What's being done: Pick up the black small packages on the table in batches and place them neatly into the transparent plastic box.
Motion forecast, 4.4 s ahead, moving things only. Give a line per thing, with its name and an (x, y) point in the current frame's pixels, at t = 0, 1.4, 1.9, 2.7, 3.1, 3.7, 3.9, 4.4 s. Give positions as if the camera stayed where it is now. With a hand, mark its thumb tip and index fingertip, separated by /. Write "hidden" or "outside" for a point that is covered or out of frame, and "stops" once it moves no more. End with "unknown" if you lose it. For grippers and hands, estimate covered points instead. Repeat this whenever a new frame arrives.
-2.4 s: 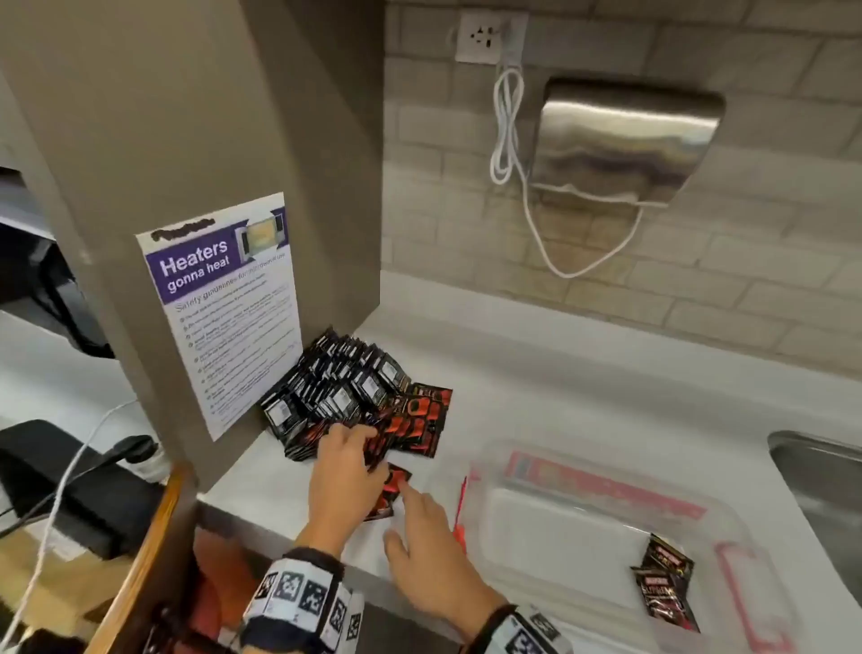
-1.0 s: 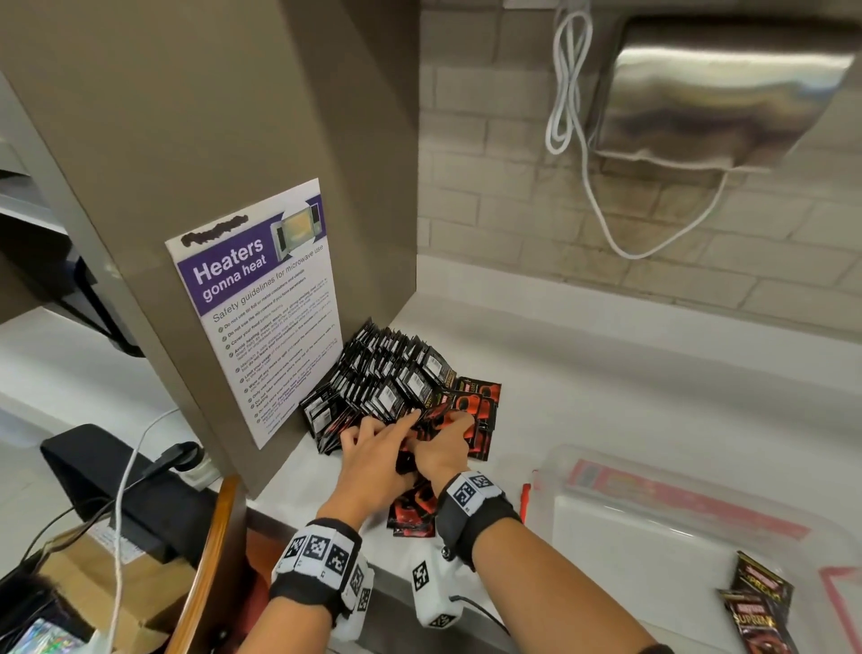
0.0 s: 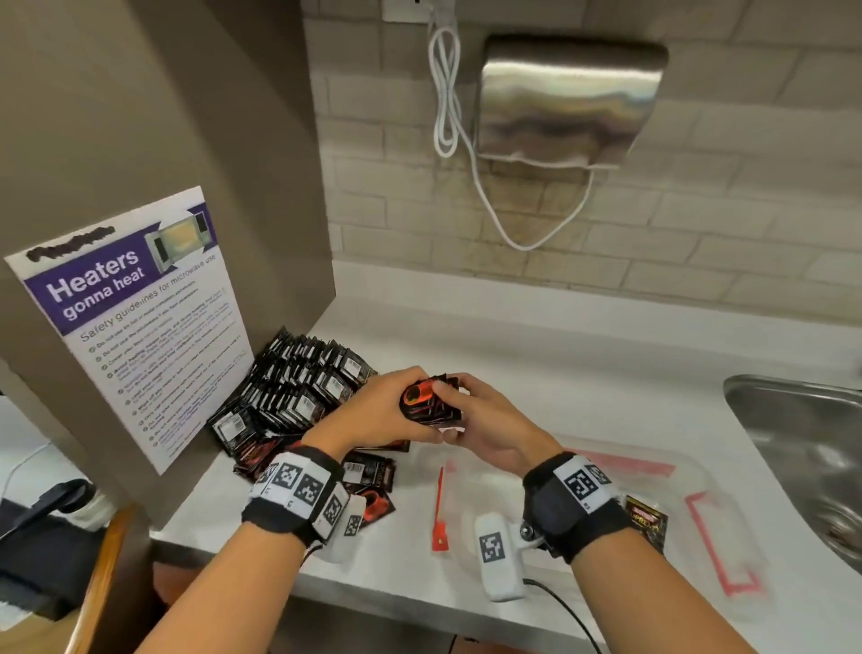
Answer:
stack of black and red sachets: (430, 401) (506, 412) (505, 409) (499, 399) (509, 398) (512, 406) (514, 406) (518, 413)
left hand: (444, 438)/(435, 401) (517, 407)/(512, 392) (521, 403)/(525, 407) (515, 390)/(521, 397) (526, 393)/(521, 384) (512, 361)/(504, 378) (524, 369)/(504, 372) (509, 394)/(510, 354)
right hand: (434, 387)/(431, 389) (531, 398)/(518, 401) (530, 398)/(529, 396) (517, 388)/(505, 384) (531, 385)/(509, 383) (525, 396)/(509, 390) (526, 391)/(506, 389) (530, 391)/(503, 395)

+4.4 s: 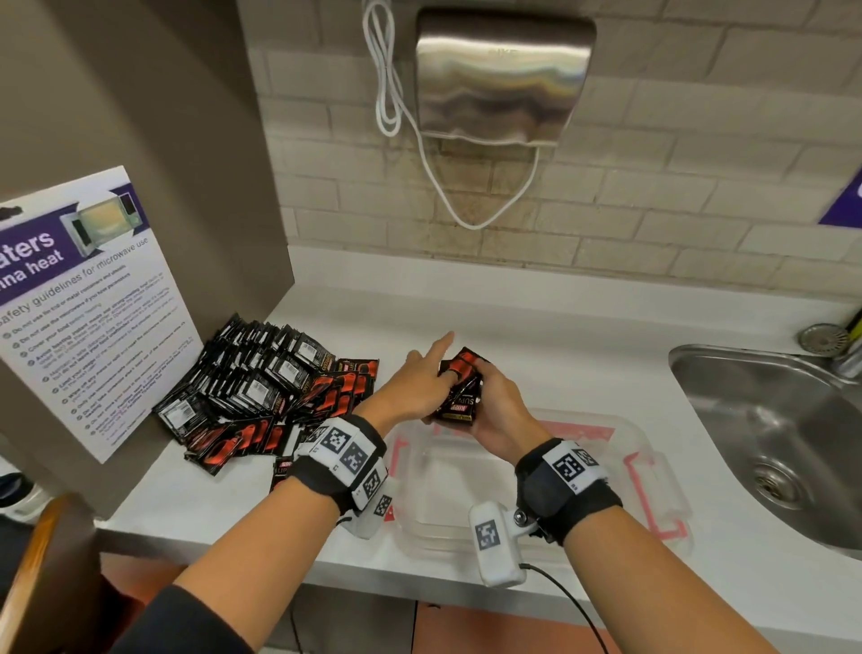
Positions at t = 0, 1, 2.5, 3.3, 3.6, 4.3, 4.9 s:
stack of black and red sachets: (461, 386) (484, 401) (471, 439) (466, 439) (465, 441) (448, 460) (443, 473)
left hand: (453, 367)/(455, 330) (494, 450)/(498, 360) (476, 470)/(489, 407) (471, 472)/(467, 420) (467, 465)/(467, 417) (442, 415)/(439, 397) (437, 428)/(437, 401)
right hand: (472, 363)/(447, 369) (456, 407)/(445, 385) (447, 438)/(435, 422) (438, 436)/(433, 431) (440, 436)/(433, 430) (444, 470)/(440, 467) (438, 480)/(441, 471)

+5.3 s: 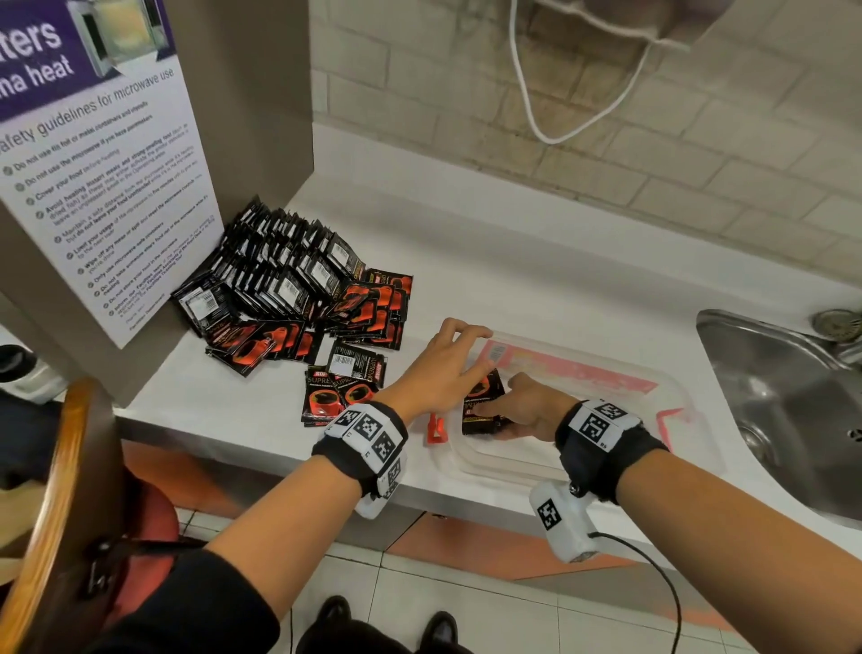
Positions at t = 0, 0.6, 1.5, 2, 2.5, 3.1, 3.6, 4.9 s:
left hand: (492, 359)/(489, 330) (490, 361)/(489, 330) (489, 361)/(488, 330) (487, 359)/(489, 330) (488, 357)/(491, 328) (487, 358)/(491, 329) (487, 359)/(491, 330) (472, 329)/(479, 319)
right hand: (477, 415)/(490, 400) (484, 426)/(483, 411) (482, 431)/(485, 413) (485, 419)/(479, 405) (475, 433)/(495, 388) (481, 399)/(494, 405) (482, 407)/(488, 403) (497, 375)/(510, 381)

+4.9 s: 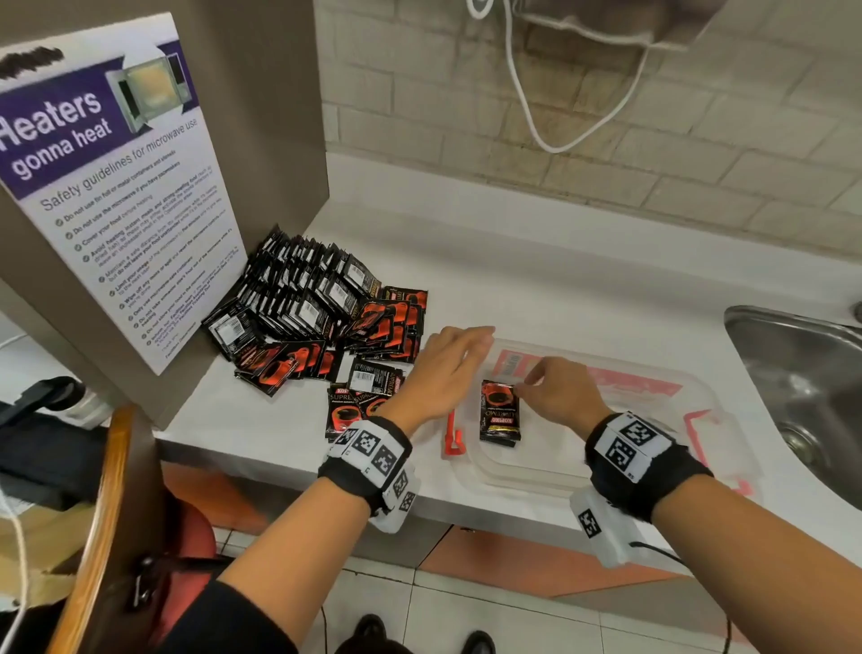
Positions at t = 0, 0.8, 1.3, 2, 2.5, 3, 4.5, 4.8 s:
stack of black sachets with barcode on top: (361, 394) (351, 395) (365, 393) (356, 355) (440, 313) (558, 319) (611, 327) (598, 340)
left hand: (484, 340)/(492, 329) (355, 408)/(326, 402) (352, 406)/(354, 411) (359, 364)/(371, 340) (430, 332)/(455, 291) (563, 328)/(573, 297) (602, 320)/(599, 314) (598, 319)/(582, 322)
right hand: (514, 384)/(528, 390) (375, 420)/(379, 379) (360, 417)/(382, 385) (369, 370)/(371, 346) (463, 316)/(458, 282) (547, 369)/(621, 271) (605, 328)/(595, 311) (599, 335)/(589, 320)

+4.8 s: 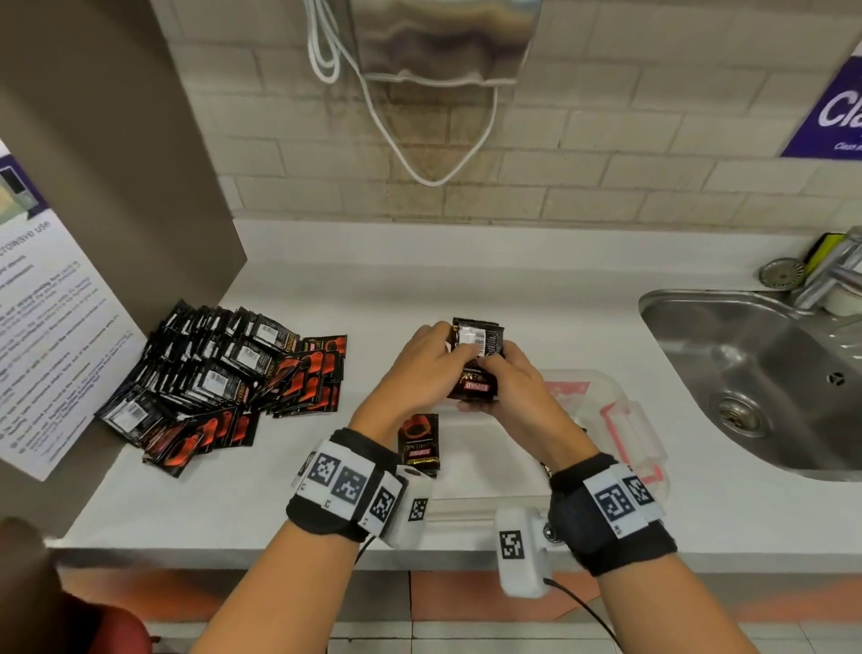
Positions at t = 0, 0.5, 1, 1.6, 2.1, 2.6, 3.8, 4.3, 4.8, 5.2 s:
stack of black sachets with barcode on top: (475, 359) (468, 431) (451, 437) (452, 438) (453, 437) (453, 437) (451, 447) stops
loose bunch of black and red sachets: (199, 437) (199, 437) (199, 437) (199, 437) (199, 437) (199, 437) (222, 433) (216, 438) (233, 428) (258, 375)
left hand: (474, 339)/(466, 343) (427, 414)/(432, 407) (426, 466)/(431, 415) (426, 460)/(434, 390) (425, 459)/(433, 386) (421, 456)/(430, 390) (192, 470)/(164, 427) (216, 450)/(197, 422) (190, 438)/(190, 415) (212, 382)/(165, 375)
right hand: (480, 354)/(470, 340) (481, 427)/(471, 431) (460, 433)/(457, 438) (465, 442)/(474, 437) (464, 438)/(462, 436) (460, 434)/(466, 431) (235, 449)/(269, 424) (185, 420)/(235, 419) (218, 442)/(249, 415) (238, 387)/(274, 369)

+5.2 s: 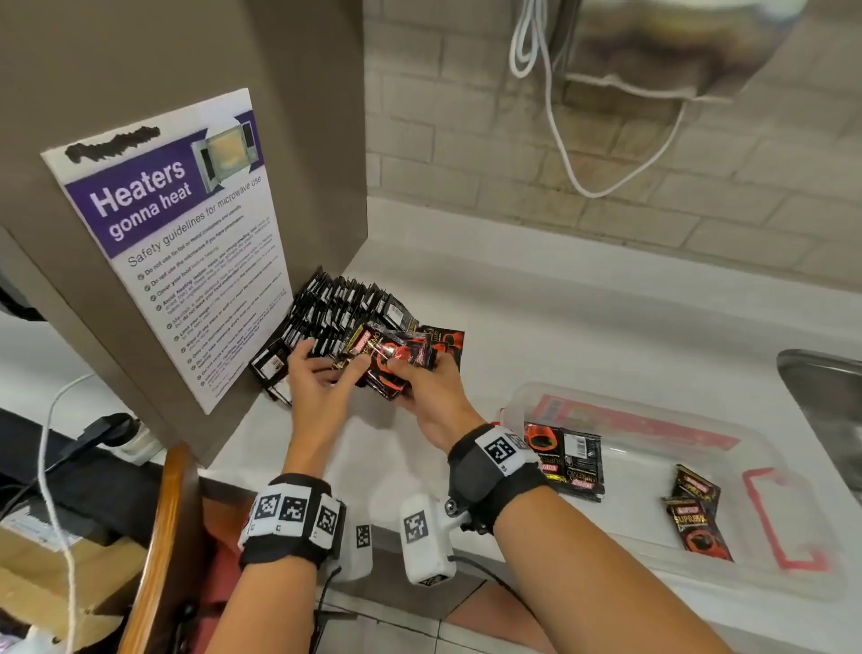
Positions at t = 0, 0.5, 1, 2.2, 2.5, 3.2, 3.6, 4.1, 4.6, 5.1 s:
loose bunch of black and red sachets: (387, 355) (440, 324) (498, 345) (494, 382) (493, 382) (527, 388) (591, 419) (604, 424) (602, 416) (608, 408)
single black and red sachet: hidden hidden (534, 322) (597, 463) (597, 462) (605, 475) stops
left hand: (365, 356)/(317, 338) (457, 335)/(471, 316) (517, 347)/(528, 323) (532, 376)/(527, 373) (531, 378)/(525, 375) (558, 389)/(556, 378) (635, 449)/(630, 434) (605, 418)/(615, 405) (617, 405)/(618, 403) (626, 369)/(630, 378)
right hand: (386, 365)/(412, 353) (448, 339)/(435, 332) (527, 321)/(525, 319) (602, 457)/(613, 443) (592, 451)/(605, 441) (600, 418)/(608, 420) (612, 405)/(606, 385) (645, 419)/(644, 414) (649, 414)/(634, 387) (653, 419)/(647, 411)

